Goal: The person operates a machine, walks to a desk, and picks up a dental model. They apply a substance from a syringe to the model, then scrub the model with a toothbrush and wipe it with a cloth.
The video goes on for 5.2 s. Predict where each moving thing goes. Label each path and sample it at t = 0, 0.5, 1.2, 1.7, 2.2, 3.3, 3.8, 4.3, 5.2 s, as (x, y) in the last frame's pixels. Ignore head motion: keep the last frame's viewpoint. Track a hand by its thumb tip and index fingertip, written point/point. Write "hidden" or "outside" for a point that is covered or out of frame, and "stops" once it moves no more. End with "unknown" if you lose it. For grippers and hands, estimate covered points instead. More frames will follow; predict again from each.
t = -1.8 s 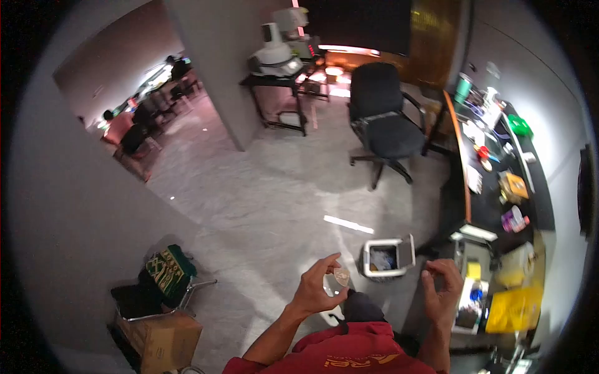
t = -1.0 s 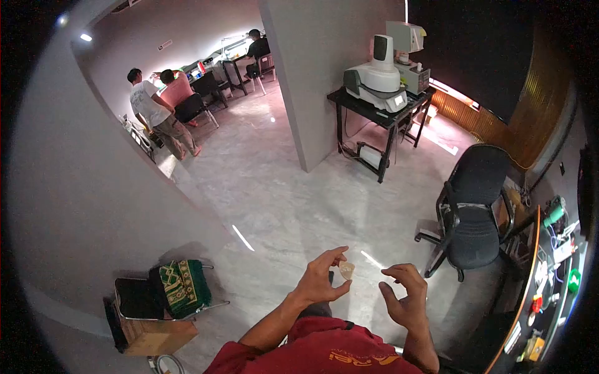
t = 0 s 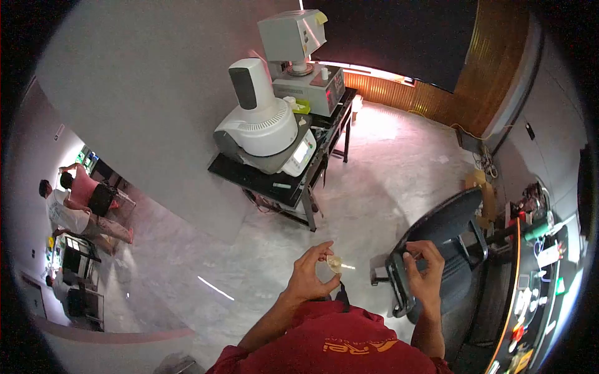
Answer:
small beige firing tray with dental piece: (334, 264) (344, 152) (341, 91) (322, 81) stops
left hand: (338, 274)/(331, 242) (347, 159)/(343, 135) (345, 96)/(335, 83) (326, 85)/(313, 77) (324, 84)/(308, 78) (349, 84)/(338, 81) (370, 92)/(358, 89) (376, 89)/(365, 85) (375, 90)/(364, 86)
right hand: (408, 255)/(410, 246) (391, 148)/(392, 143) (406, 93)/(406, 92) (390, 76)/(389, 73) (377, 72)/(375, 70) (346, 90)/(341, 77) (349, 94)/(342, 87) (355, 105)/(347, 99) (355, 107)/(341, 93)

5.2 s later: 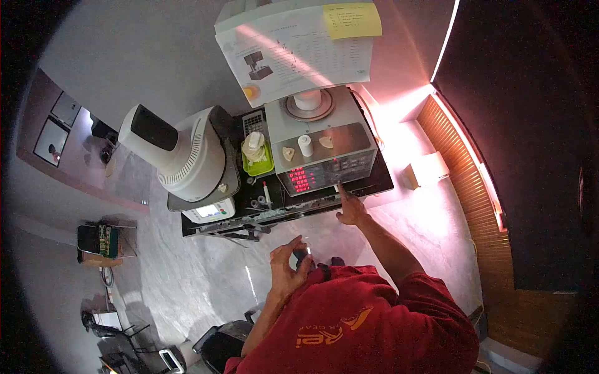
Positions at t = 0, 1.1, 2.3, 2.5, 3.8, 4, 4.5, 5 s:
left hand: (310, 257)/(300, 236) (314, 259)/(301, 237) (314, 260)/(303, 236) (316, 259)/(304, 237) (317, 262)/(310, 243) (317, 262)/(310, 244) (296, 265)/(291, 250) (204, 255)/(209, 260)
right hand: (339, 215)/(344, 180) (336, 211)/(342, 175) (343, 218)/(345, 198) (344, 216)/(344, 197) (343, 219)/(345, 196) (343, 219)/(344, 197) (339, 221)/(339, 200) (220, 252)/(217, 254)

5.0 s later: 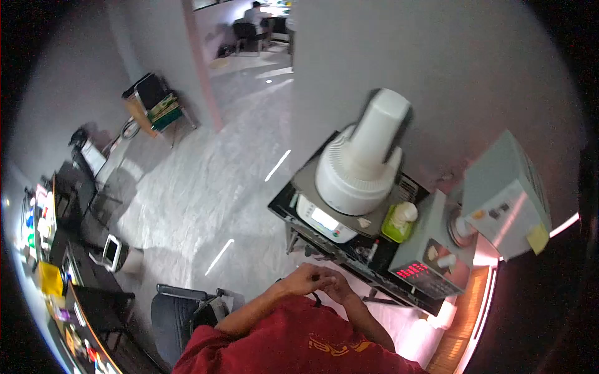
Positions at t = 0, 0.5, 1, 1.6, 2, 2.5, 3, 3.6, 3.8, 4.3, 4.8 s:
left hand: (334, 278)/(325, 282) (210, 216)/(237, 231) (163, 173)/(185, 183) (117, 202)/(124, 203) (99, 151)/(101, 151) (88, 163)/(89, 164) (69, 178)/(71, 180) (45, 201)/(47, 203) (47, 212)/(49, 212) (47, 228)/(49, 227) (50, 229)/(51, 232)
right hand: (329, 277)/(314, 270) (236, 219)/(222, 231) (173, 169)/(170, 185) (104, 101)/(102, 111) (74, 114)/(75, 115) (65, 110)/(62, 118) (55, 153)/(57, 154) (46, 184)/(47, 184) (43, 195)/(44, 194) (41, 212)/(43, 212) (47, 212)/(49, 211)

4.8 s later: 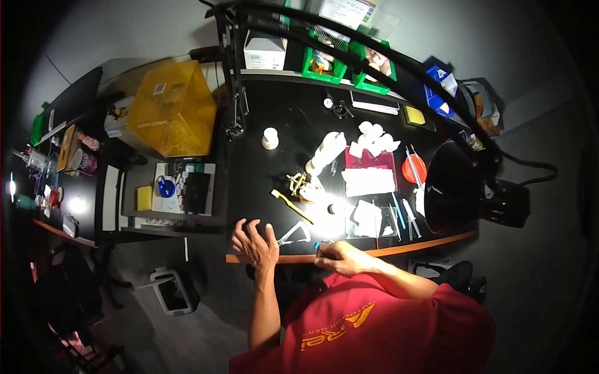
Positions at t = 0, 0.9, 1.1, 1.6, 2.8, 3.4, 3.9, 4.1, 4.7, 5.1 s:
left hand: (269, 226)/(258, 222) (269, 227)/(240, 218) (270, 226)/(241, 217) (269, 228)/(243, 219) (269, 232)/(247, 219) unknown
right hand: (317, 262)/(320, 264) (391, 265)/(390, 265) (412, 251)/(410, 251) (418, 239)/(416, 240) (413, 237)/(411, 239) stops

